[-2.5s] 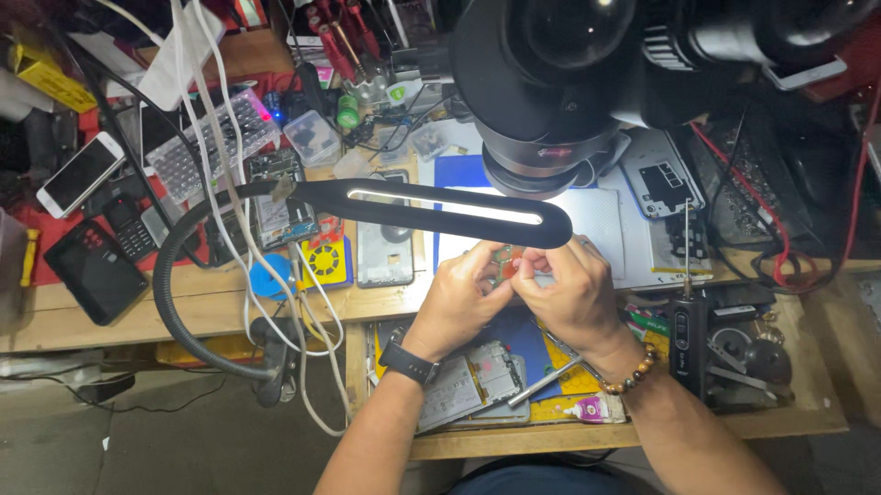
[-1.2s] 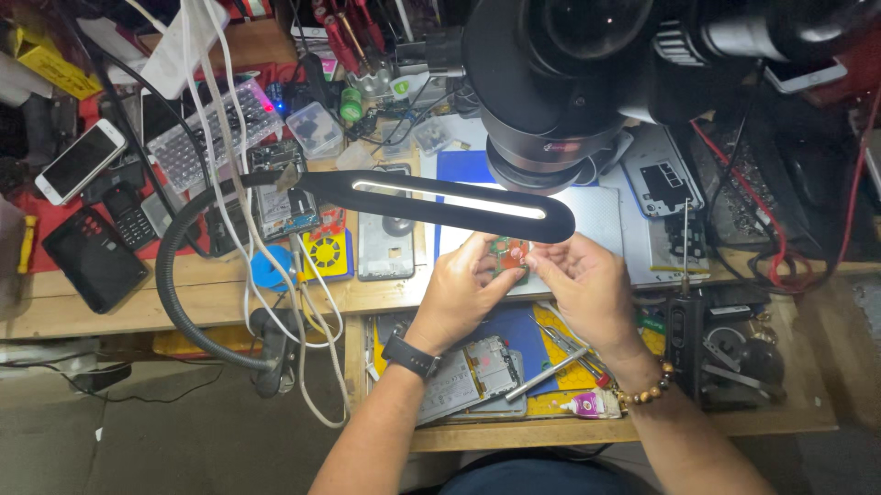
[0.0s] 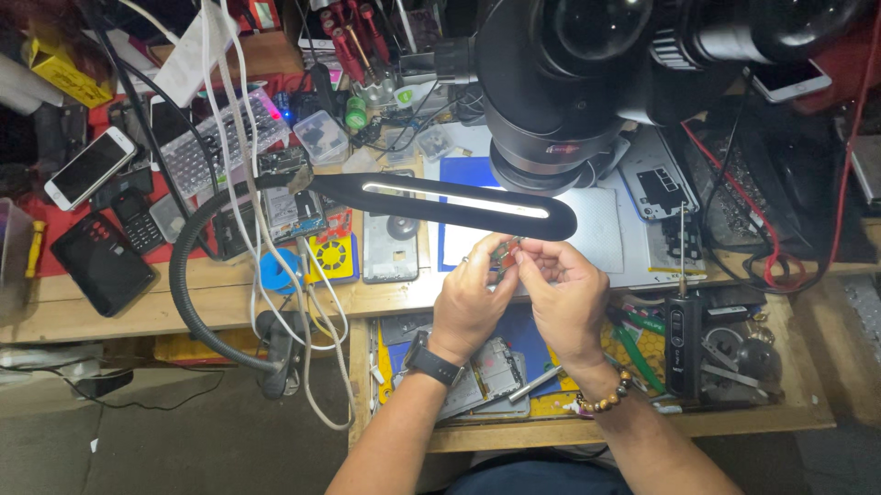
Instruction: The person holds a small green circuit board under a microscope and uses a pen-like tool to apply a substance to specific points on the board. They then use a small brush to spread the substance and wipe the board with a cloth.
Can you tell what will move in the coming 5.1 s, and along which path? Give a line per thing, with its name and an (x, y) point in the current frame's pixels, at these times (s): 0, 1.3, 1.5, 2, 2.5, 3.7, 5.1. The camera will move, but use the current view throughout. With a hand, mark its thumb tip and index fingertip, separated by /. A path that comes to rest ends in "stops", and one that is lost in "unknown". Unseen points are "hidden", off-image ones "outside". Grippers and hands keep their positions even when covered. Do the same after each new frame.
left hand: (520, 265)/(508, 234) (520, 268)/(510, 236) (521, 270)/(511, 236) (517, 273)/(511, 238) (522, 277)/(517, 239) (502, 258)/(512, 240) (501, 265)/(508, 231)
right hand: (518, 255)/(523, 244) (515, 251)/(520, 247) (514, 252)/(521, 248) (520, 266)/(525, 260) (524, 263)/(526, 253) outside (514, 255)/(512, 259)

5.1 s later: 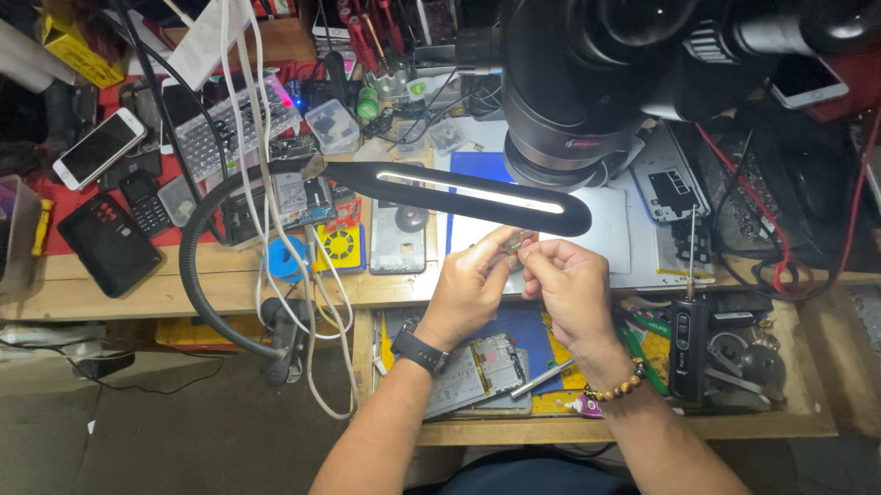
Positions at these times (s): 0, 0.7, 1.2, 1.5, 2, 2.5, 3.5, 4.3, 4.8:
slim silver craft knife: (541, 380) (541, 380) (541, 380) (541, 380) (541, 380) (541, 380) (544, 376) (620, 215) (561, 365)
right hand: (524, 251)/(522, 254) (553, 274)/(555, 274) (521, 251)/(518, 253) (535, 253)/(532, 257) outside/(742, 491) (631, 402)/(620, 382) (572, 371)/(568, 355) (584, 230)/(585, 215) (601, 386)/(598, 367)

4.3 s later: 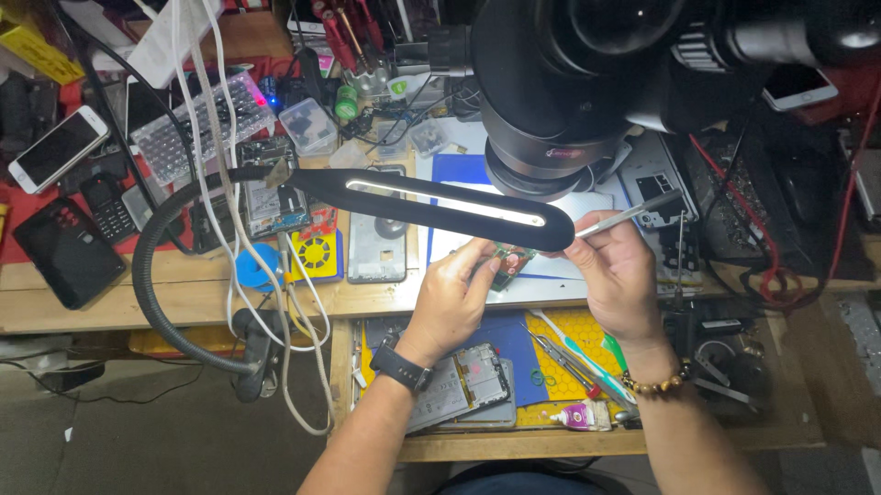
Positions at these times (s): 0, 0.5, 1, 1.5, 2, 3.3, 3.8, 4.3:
small green circuit board: (509, 263) (509, 265) (522, 263) (524, 263) (518, 256) (518, 265) (504, 261) (488, 253)
slim silver craft knife: (606, 224) (546, 377) (555, 375) stops
black cordless soldering iron: (680, 327) (680, 327) (680, 327) (697, 342) (824, 475) hidden hidden hidden
left hand: (496, 261)/(498, 250) (500, 253)/(504, 236) (513, 257)/(518, 240) (513, 256)/(516, 237) (509, 258)/(508, 239) (506, 258)/(509, 240) (495, 257)/(492, 236) (478, 245)/(480, 226)
right hand: (568, 240)/(570, 225) (586, 402)/(583, 382) (758, 385)/(769, 374) (669, 353)/(710, 328) outside/(791, 442) (708, 416)/(692, 396) (711, 421)/(697, 390) (693, 346)/(689, 328)

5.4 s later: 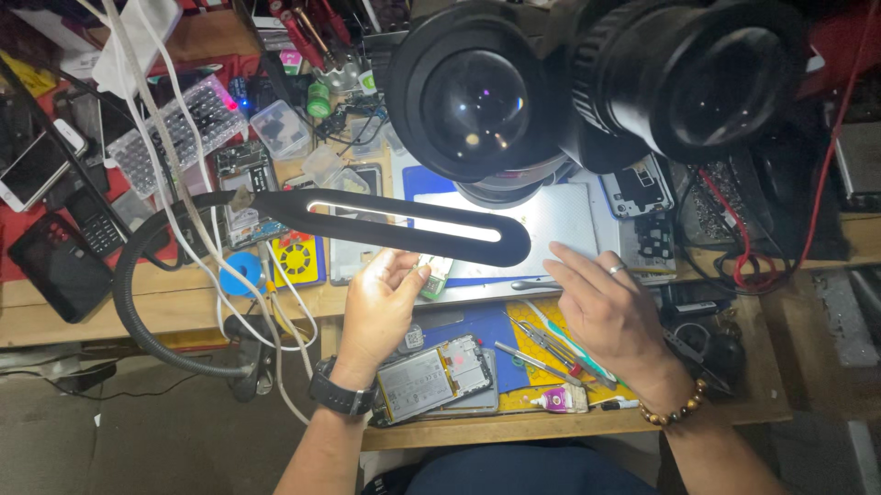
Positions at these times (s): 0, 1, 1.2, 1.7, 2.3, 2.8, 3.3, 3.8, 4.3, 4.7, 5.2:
small green circuit board: (432, 275) (464, 235) (468, 235) (463, 220) (465, 211) stops
silver pen-like tool with rounded end: (551, 285) (562, 263) (553, 279) (544, 283) (545, 281) (544, 280) (547, 281) (551, 281) (546, 281) stops
left hand: (426, 269)/(424, 250) (457, 250)/(459, 214) (454, 246)/(455, 221) (450, 241)/(461, 214) (454, 239)/(452, 202) stops
right hand: (567, 288)/(550, 261) (513, 252)/(517, 236) (509, 258)/(514, 244) (513, 264)/(517, 251) (512, 267)/(515, 250) (513, 267)/(514, 249) (510, 266)/(516, 250) (519, 267)/(522, 251) (516, 267)/(517, 248) stops

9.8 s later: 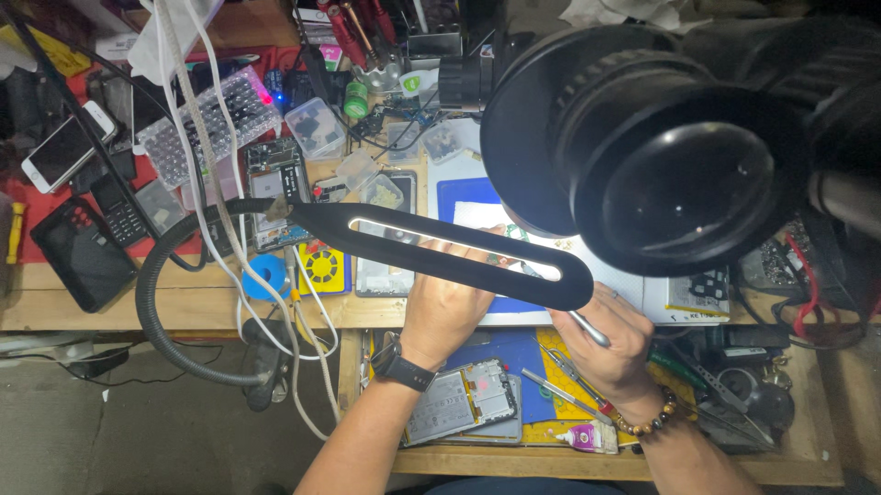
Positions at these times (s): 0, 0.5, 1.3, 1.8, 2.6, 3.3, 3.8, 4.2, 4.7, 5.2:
small green circuit board: (515, 238) (513, 238) (512, 237) (513, 237) (512, 237) (512, 238) (509, 244) (509, 247) (500, 277) (489, 289)
silver pen-like tool with rounded end: (586, 325) (592, 323) (587, 322) (586, 322) (586, 322) (585, 320) (585, 320) (591, 320) (614, 318) (604, 316)
left hand: (503, 270)/(498, 232) (501, 270)/(498, 229) (503, 268)/(498, 232) (501, 270)/(498, 232) (501, 270)/(498, 231) (502, 272)/(497, 232) (497, 270)/(496, 235) (499, 271)/(495, 240) (500, 302)/(491, 270) (497, 322)/(489, 294)
right hand: (551, 302)/(554, 280) (559, 299)/(563, 282) (553, 302)/(555, 280) (553, 300)/(556, 281) (551, 299)/(555, 279) (552, 297)/(555, 280) (551, 296)/(555, 279) (558, 295)/(562, 281) (572, 296)/(582, 277) (556, 303)/(559, 290)

